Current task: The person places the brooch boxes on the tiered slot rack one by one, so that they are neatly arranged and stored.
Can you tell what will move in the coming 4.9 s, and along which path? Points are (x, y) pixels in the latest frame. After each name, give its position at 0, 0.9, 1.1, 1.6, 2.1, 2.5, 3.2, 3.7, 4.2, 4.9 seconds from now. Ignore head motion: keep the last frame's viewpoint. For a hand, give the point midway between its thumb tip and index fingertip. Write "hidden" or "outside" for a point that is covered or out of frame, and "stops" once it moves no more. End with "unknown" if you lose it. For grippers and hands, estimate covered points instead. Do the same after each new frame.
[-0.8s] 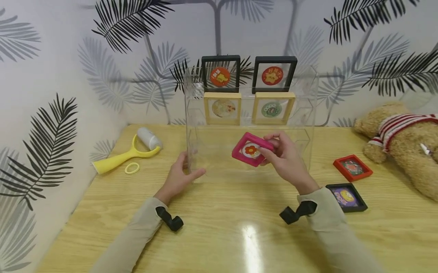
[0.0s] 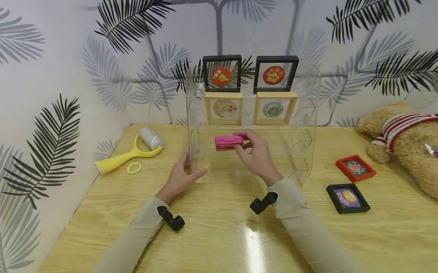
red brooch box: (356, 168) (356, 168) (356, 168) (356, 168) (356, 168) (356, 168) (356, 168) (355, 168) (344, 170) (360, 151)
right hand: (234, 137) (242, 141) (247, 143) (274, 150) (320, 145) (344, 146) (347, 164) (347, 168) (338, 169) (353, 142)

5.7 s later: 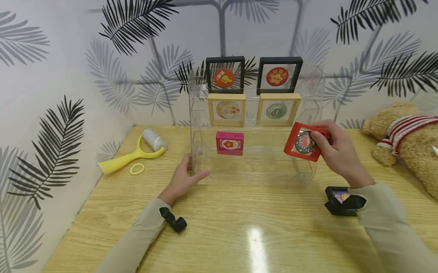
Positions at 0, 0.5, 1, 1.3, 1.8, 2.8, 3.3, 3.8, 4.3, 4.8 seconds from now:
red brooch box: (305, 142) (276, 138) (272, 144) stops
right hand: (304, 131) (280, 132) (277, 139) (281, 138) (303, 148) (335, 180) (347, 191) (342, 194) (343, 192) (338, 193)

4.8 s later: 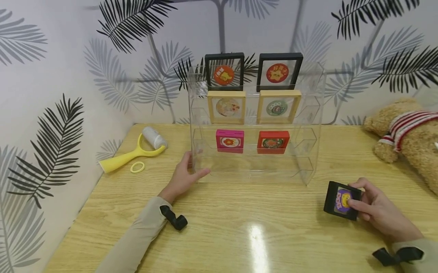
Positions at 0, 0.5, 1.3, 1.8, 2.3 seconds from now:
small black brooch box with purple and yellow badge: (344, 201) (287, 195) (231, 163) (229, 170) (229, 170)
right hand: (339, 190) (289, 180) (238, 158) (233, 164) (236, 165)

